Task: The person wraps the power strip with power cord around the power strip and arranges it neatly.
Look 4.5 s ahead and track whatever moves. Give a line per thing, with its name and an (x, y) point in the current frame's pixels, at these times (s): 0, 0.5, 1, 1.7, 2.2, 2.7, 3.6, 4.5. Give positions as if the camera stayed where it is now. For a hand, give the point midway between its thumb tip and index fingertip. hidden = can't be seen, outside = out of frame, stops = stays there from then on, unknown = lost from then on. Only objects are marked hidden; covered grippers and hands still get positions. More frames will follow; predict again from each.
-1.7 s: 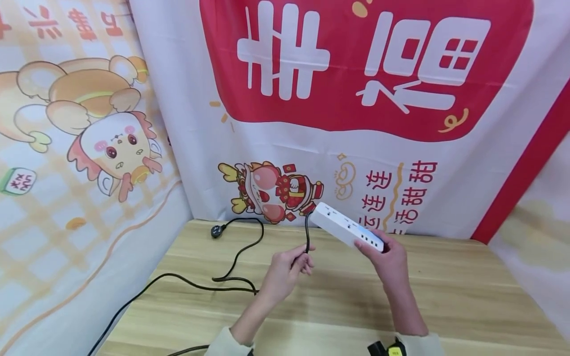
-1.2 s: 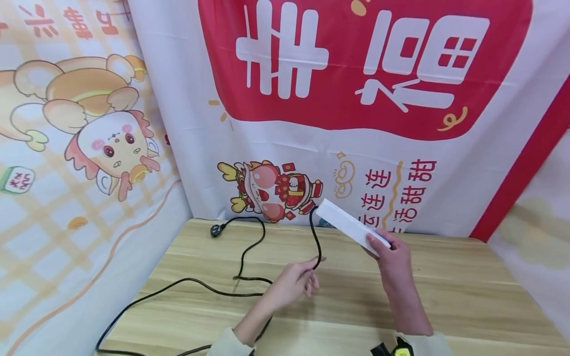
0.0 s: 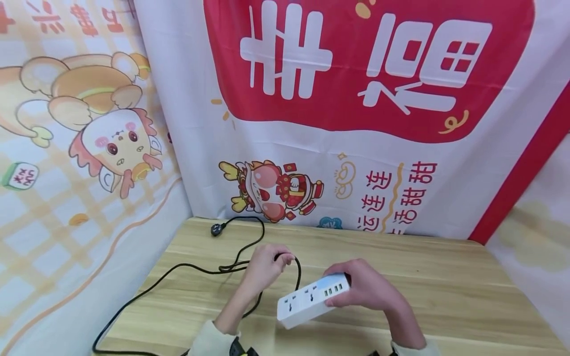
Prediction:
white power strip with black cord: (313, 300) (326, 255) (338, 239) (353, 228) (334, 237) (325, 268) (330, 274) (345, 239)
left hand: (288, 258) (294, 258) (304, 258) (301, 260) (291, 254) (283, 254) (282, 245) (308, 254)
right hand: (319, 291) (331, 256) (346, 237) (362, 232) (349, 237) (337, 259) (338, 269) (354, 239)

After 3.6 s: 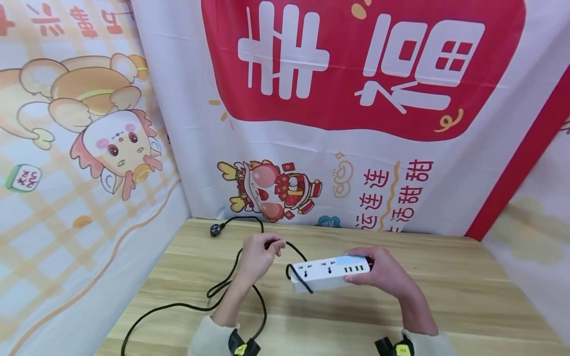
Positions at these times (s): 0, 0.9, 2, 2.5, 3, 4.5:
white power strip with black cord: (330, 272) (343, 237) (343, 233) (342, 232) (340, 234) (327, 276)
left hand: (281, 243) (307, 252) (319, 271) (316, 272) (303, 269) (290, 255)
right hand: (337, 267) (353, 237) (354, 234) (352, 233) (353, 234) (333, 271)

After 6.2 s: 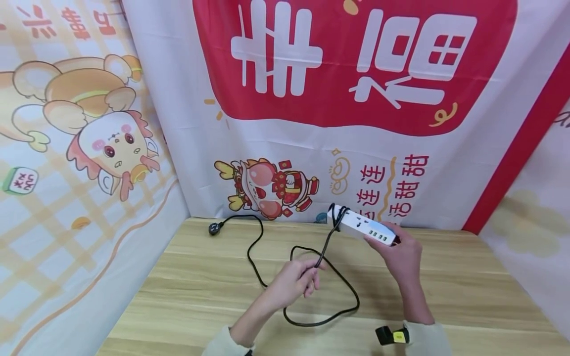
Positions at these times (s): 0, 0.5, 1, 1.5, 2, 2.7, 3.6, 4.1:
white power strip with black cord: (362, 225) (358, 225) (345, 229) (338, 229) (332, 235) (329, 268) (325, 272) (332, 253)
left hand: (318, 269) (324, 277) (325, 274) (315, 271) (301, 265) (287, 251) (289, 249) (299, 250)
right hand: (368, 229) (367, 227) (355, 229) (351, 230) (346, 233) (340, 257) (333, 266) (340, 249)

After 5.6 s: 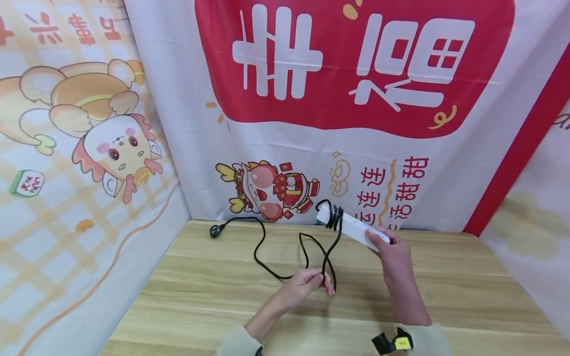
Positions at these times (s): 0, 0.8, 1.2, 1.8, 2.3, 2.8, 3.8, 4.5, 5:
white power strip with black cord: (353, 228) (342, 230) (338, 238) (340, 239) (326, 281) (323, 282) (331, 233) (327, 229) (319, 237)
left hand: (323, 282) (314, 269) (309, 265) (306, 264) (296, 254) (286, 245) (311, 255) (311, 263) (309, 254)
right hand: (363, 228) (356, 230) (352, 234) (353, 234) (337, 266) (331, 272) (341, 231) (337, 226) (330, 231)

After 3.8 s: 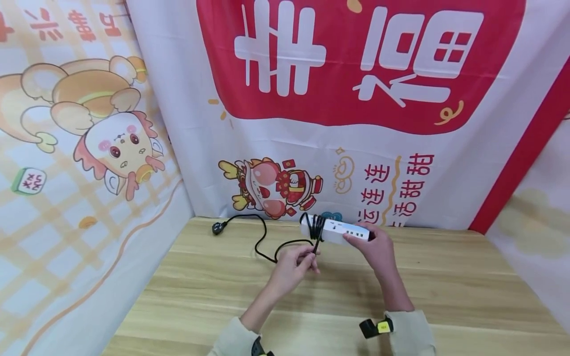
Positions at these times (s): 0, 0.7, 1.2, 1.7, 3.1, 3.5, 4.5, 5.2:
white power strip with black cord: (334, 231) (330, 227) (322, 235) (321, 244) (325, 238) (330, 231) (330, 224) (320, 241)
right hand: (344, 229) (341, 225) (334, 229) (332, 236) (329, 235) (335, 230) (342, 223) (333, 235)

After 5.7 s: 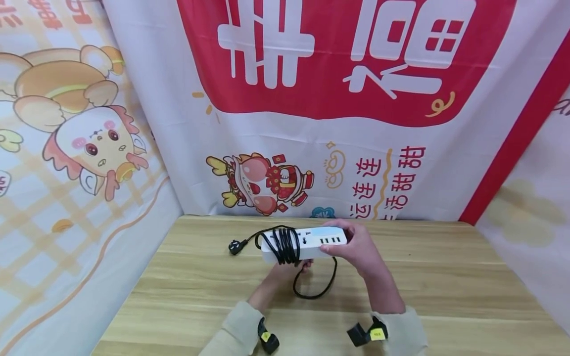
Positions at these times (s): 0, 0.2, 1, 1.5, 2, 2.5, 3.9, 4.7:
white power strip with black cord: (304, 243) (302, 244) (302, 266) (315, 243) (320, 228) (325, 221) (299, 263) (305, 262)
left hand: (307, 255) (311, 255) (277, 227) (292, 233) (310, 246) (320, 267) (288, 245) (282, 235)
right hand: (315, 235) (315, 235) (311, 255) (319, 238) (329, 226) (336, 220) (311, 251) (310, 254)

